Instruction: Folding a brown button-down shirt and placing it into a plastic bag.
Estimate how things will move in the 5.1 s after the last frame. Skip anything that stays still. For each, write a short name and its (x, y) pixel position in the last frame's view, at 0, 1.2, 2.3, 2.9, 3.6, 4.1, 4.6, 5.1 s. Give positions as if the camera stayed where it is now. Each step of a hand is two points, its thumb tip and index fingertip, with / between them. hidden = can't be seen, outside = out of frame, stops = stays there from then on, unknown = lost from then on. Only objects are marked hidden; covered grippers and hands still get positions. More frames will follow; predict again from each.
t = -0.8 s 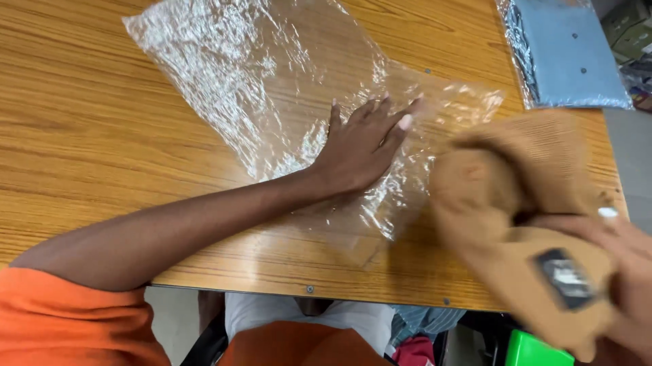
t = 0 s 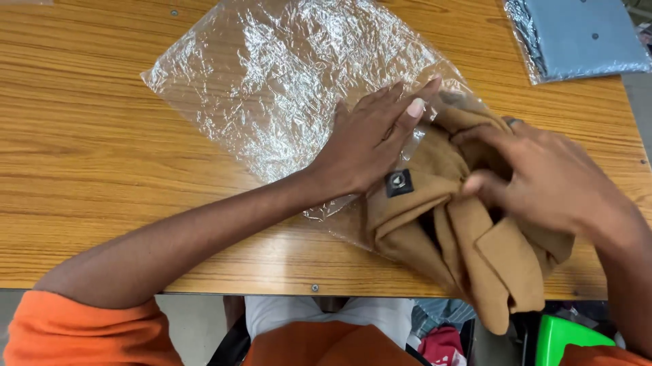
brown button-down shirt: (469, 208) (443, 216) (444, 209) (445, 200) (440, 188) (445, 170) (441, 165) (415, 128)
clear plastic bag: (306, 97) (336, 74) (379, 68) (413, 63) (406, 55) (419, 57) (413, 55) (407, 51)
left hand: (422, 113)/(435, 79) (383, 153)/(411, 118) (352, 147)/(347, 153) (342, 135)/(333, 136) (352, 132)/(341, 134) (359, 126)/(332, 122) (367, 112)/(326, 130) (344, 90)/(312, 50)
right hand: (457, 192)/(478, 141) (449, 142)/(445, 102) (373, 226)/(376, 172) (380, 191)/(391, 134) (361, 173)/(370, 124) (393, 162)/(389, 113) (502, 103)/(509, 117) (468, 94)/(493, 53)

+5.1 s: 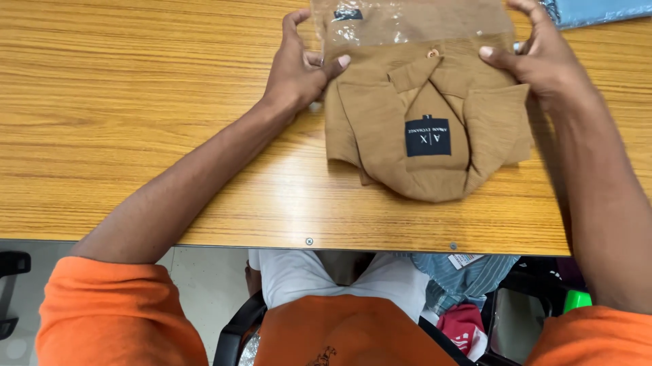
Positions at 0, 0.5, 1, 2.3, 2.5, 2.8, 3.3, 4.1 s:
brown button-down shirt: (426, 97) (419, 98) (394, 94) (391, 62) (391, 45) (399, 62) (451, 37) (404, 65)
clear plastic bag: (413, 15) (411, 16) (390, 10) outside outside outside outside outside
left hand: (348, 60)/(315, 24) (352, 65)/(318, 7) (335, 26)/outside (317, 30)/(316, 45) (323, 26)/(327, 30) (311, 21)/(315, 44) outside/(333, 30) (316, 8)/(312, 57)
right hand: (482, 55)/(508, 10) (497, 65)/(507, 16) (472, 56)/(473, 31) (481, 65)/(470, 64) (465, 46)/(455, 46) (486, 39)/(468, 59) (523, 29)/(507, 24) (491, 29)/(487, 67)

